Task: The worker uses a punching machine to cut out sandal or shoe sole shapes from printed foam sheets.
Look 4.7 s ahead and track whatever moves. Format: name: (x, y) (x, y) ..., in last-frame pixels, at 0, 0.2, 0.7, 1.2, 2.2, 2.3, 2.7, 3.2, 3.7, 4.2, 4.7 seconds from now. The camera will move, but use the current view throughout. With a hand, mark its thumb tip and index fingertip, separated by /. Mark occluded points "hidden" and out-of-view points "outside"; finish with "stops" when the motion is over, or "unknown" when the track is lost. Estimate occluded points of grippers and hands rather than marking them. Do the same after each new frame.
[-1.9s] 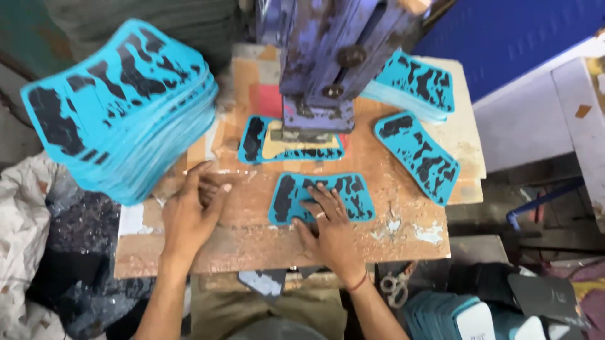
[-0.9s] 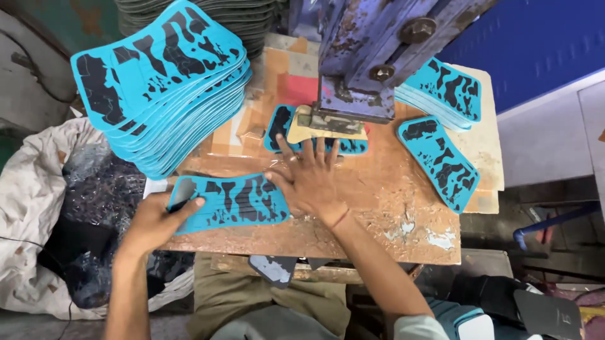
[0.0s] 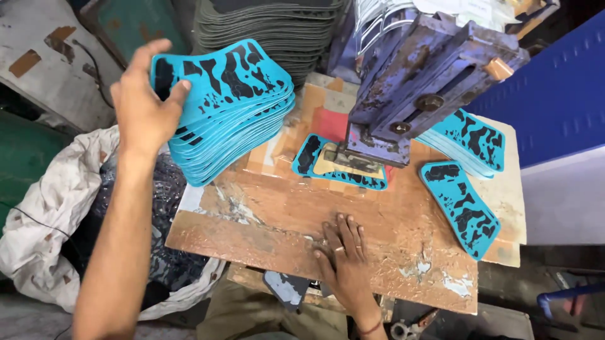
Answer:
turquoise and black foam piece: (219, 83) (230, 107) (230, 107) (230, 107) (230, 107) (230, 107) (230, 107) hidden hidden hidden hidden
turquoise and black foam piece: (338, 170) (338, 170) (338, 170) (340, 174) (251, 224) (251, 217) (249, 219) (222, 94) (225, 104) stops
turquoise and black foam piece: (460, 208) (460, 208) (399, 227) (351, 232) (341, 177) (338, 174) (338, 174) (338, 174) (338, 174) (346, 179) (250, 226)
turquoise and black foam piece: hidden hidden (452, 219) (452, 219) (452, 219) (452, 219) (452, 219) (453, 214) (359, 231) (356, 230) (343, 173)
left hand: (183, 78)/(162, 47) (210, 103)/(168, 30) (246, 148)/(223, 86) (304, 163)/(293, 158) (225, 222)/(225, 220) (223, 221)/(221, 220) (222, 223)/(219, 223) (182, 102)/(153, 65) (272, 212)/(269, 190) (307, 180)/(299, 177) (223, 223)/(221, 216)
right hand: (321, 253)/(332, 224) (401, 222)/(428, 197) (393, 241)/(406, 223) (332, 246)/(342, 230) (295, 212)/(311, 180) (302, 231)/(316, 199) (309, 257)/(320, 228) (430, 220)/(448, 202) (335, 240)/(347, 223) (310, 260)/(332, 228) (294, 205)/(313, 172)

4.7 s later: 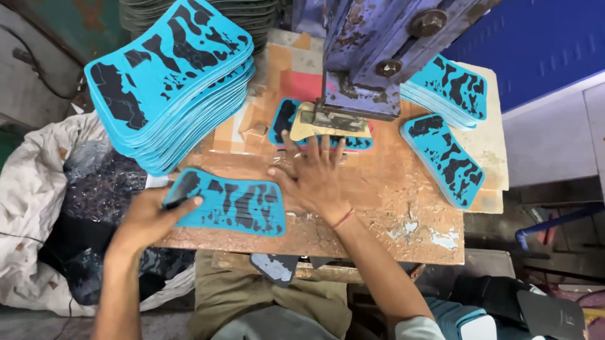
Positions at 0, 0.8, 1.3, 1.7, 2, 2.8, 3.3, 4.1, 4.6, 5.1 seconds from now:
turquoise and black foam piece: (227, 203) (223, 218) (151, 49) (170, 65) (170, 65) (170, 65) (170, 65) hidden hidden hidden
turquoise and black foam piece: (320, 134) (316, 138) (316, 138) (316, 138) (316, 138) (226, 209) (223, 210) (150, 43) (162, 62) (162, 62)
turquoise and black foam piece: (444, 159) (444, 159) (435, 153) (445, 167) (336, 198) (322, 139) (316, 137) (316, 137) (316, 137) (322, 144)
turquoise and black foam piece: hidden hidden hidden hidden (442, 172) (442, 172) (442, 172) (436, 163) (435, 173) (332, 196)
left hand: (196, 203)/(193, 196) (193, 218)/(192, 210) (123, 76)/(57, 16) (243, 184)/(232, 157) (263, 147)/(249, 127) (195, 208)/(186, 211) (193, 209)/(193, 209) (114, 58)/(87, 37) (245, 192)/(238, 165) (284, 141)/(272, 142)
right hand: (271, 174)/(287, 137) (302, 230)/(309, 201) (426, 166)/(440, 150) (451, 172)/(451, 169) (317, 214)/(326, 203) (271, 178)/(288, 139) (291, 221)/(303, 185) (425, 177)/(445, 159) (419, 193)/(425, 183) (301, 222)/(312, 200)

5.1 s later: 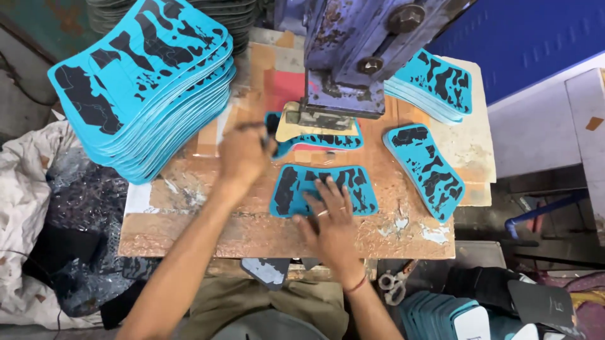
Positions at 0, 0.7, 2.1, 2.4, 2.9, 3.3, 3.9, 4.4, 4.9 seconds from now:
turquoise and black foam piece: (312, 140) (219, 206) (154, 72) stops
turquoise and black foam piece: (323, 191) (306, 137) (313, 138) (313, 138) (310, 137) (213, 206) (221, 230) stops
turquoise and black foam piece: (426, 170) (426, 170) (427, 164) (437, 161) (338, 199) (333, 192) (308, 147) (307, 136) (308, 138)
left hand: (274, 139)/(263, 141) (188, 207)/(187, 206) (221, 190)/(212, 176) (233, 191)/(227, 175) (269, 131)/(259, 136) (174, 216)/(168, 210) (194, 219)/(188, 223) (230, 189)/(228, 147) (250, 148)/(257, 127)
right hand: (295, 219)/(305, 196) (254, 178)/(269, 139) (408, 175)/(433, 156) (424, 169)/(432, 158) (316, 216)/(324, 202) (282, 250)/(300, 204) (263, 195)/(270, 167) (260, 185)/(272, 146) (264, 181)/(275, 148)

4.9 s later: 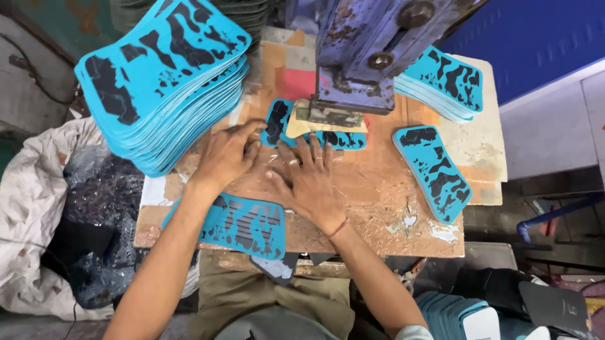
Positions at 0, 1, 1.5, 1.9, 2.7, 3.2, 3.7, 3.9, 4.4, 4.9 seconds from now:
turquoise and black foam piece: (227, 225) (153, 48) (175, 64) (175, 64) (175, 64) (175, 64) (175, 64) (175, 64) hidden hidden
turquoise and black foam piece: (314, 134) (312, 137) (312, 137) (312, 137) (219, 212) (229, 213) (233, 218) (171, 112) (155, 66) (155, 66)
turquoise and black foam piece: (434, 173) (434, 173) (435, 168) (338, 191) (322, 144) (313, 137) stops
turquoise and black foam piece: hidden hidden hidden (433, 177) (433, 177) (433, 177) (433, 177) (434, 176) (372, 197) (345, 197)
left hand: (257, 144)/(264, 123) (155, 30)/outside (188, 122)/(155, 35) (264, 152)/(247, 118) (185, 216)/(186, 202) (203, 209)/(195, 215) (200, 215)/(197, 209) (135, 129)/(127, 119) (200, 174)/(190, 160) (255, 144)/(242, 127)
right hand: (270, 177)/(281, 143) (361, 191)/(388, 168) (422, 178)/(428, 168) (317, 211)/(325, 200) (278, 188)/(293, 148) (278, 199)/(287, 163) (307, 224)/(316, 197) (385, 185)/(409, 166) (366, 207)/(373, 191) (325, 206)/(334, 193)

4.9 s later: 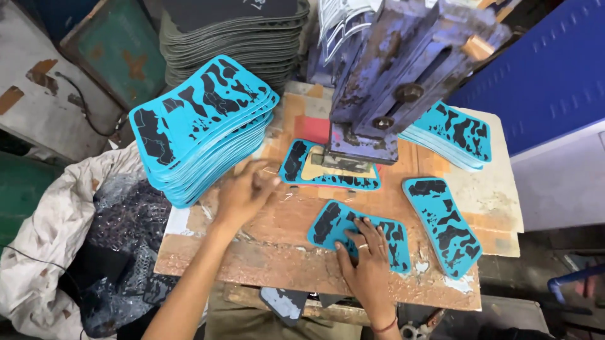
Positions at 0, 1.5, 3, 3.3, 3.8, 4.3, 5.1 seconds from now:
turquoise and black foam piece: (329, 174) (239, 247) (207, 117) (207, 117) (207, 117) (207, 117) hidden
turquoise and black foam piece: (359, 236) (331, 182) (331, 182) (333, 184) (238, 249) (247, 243) (188, 112)
turquoise and black foam piece: (442, 225) (442, 225) (361, 236) (355, 238) (338, 179) stops
left hand: (277, 181)/(267, 165) (210, 246)/(207, 247) (273, 195)/(261, 175) (299, 176)/(285, 180) (210, 247)/(212, 237) (224, 241)/(223, 240) (156, 122)/(139, 99)
right hand: (339, 243)/(348, 231) (310, 267)/(320, 234) (336, 253)/(345, 243) (323, 262)/(336, 240) (294, 217)/(309, 181) (298, 240)/(311, 206) (410, 226)/(438, 211)

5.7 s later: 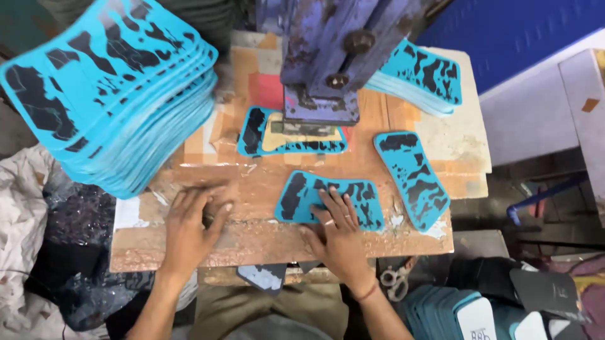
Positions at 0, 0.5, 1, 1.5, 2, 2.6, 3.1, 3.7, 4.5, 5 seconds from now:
turquoise and black foam piece: (291, 141) (290, 139) (184, 225) (207, 225) (206, 225) (71, 55) (101, 69) stops
turquoise and black foam piece: (329, 201) (320, 200) (305, 163) (289, 145) (289, 141) (289, 141) (289, 141) (294, 146) (208, 226) (211, 227)
turquoise and black foam piece: (413, 179) (413, 179) (413, 179) (413, 179) (413, 179) (404, 167) (329, 199) (314, 201) (292, 145) (293, 147)
left hand: (225, 203)/(216, 184) (255, 134)/(243, 132) (153, 233)/(151, 227) (175, 220)/(170, 227) (176, 226)/(175, 226) (20, 81)/outside (221, 194)/(212, 168) (256, 152)/(244, 157) (182, 219)/(180, 220) (180, 223)/(179, 224)
right hand: (309, 225)/(315, 209) (297, 221)/(304, 208) (266, 220)/(278, 175) (249, 191)/(257, 155) (277, 234)/(283, 203) (388, 174)/(410, 157) (319, 219)/(324, 202) (282, 235)/(289, 211) (246, 191)/(256, 154) (281, 238)/(287, 206)

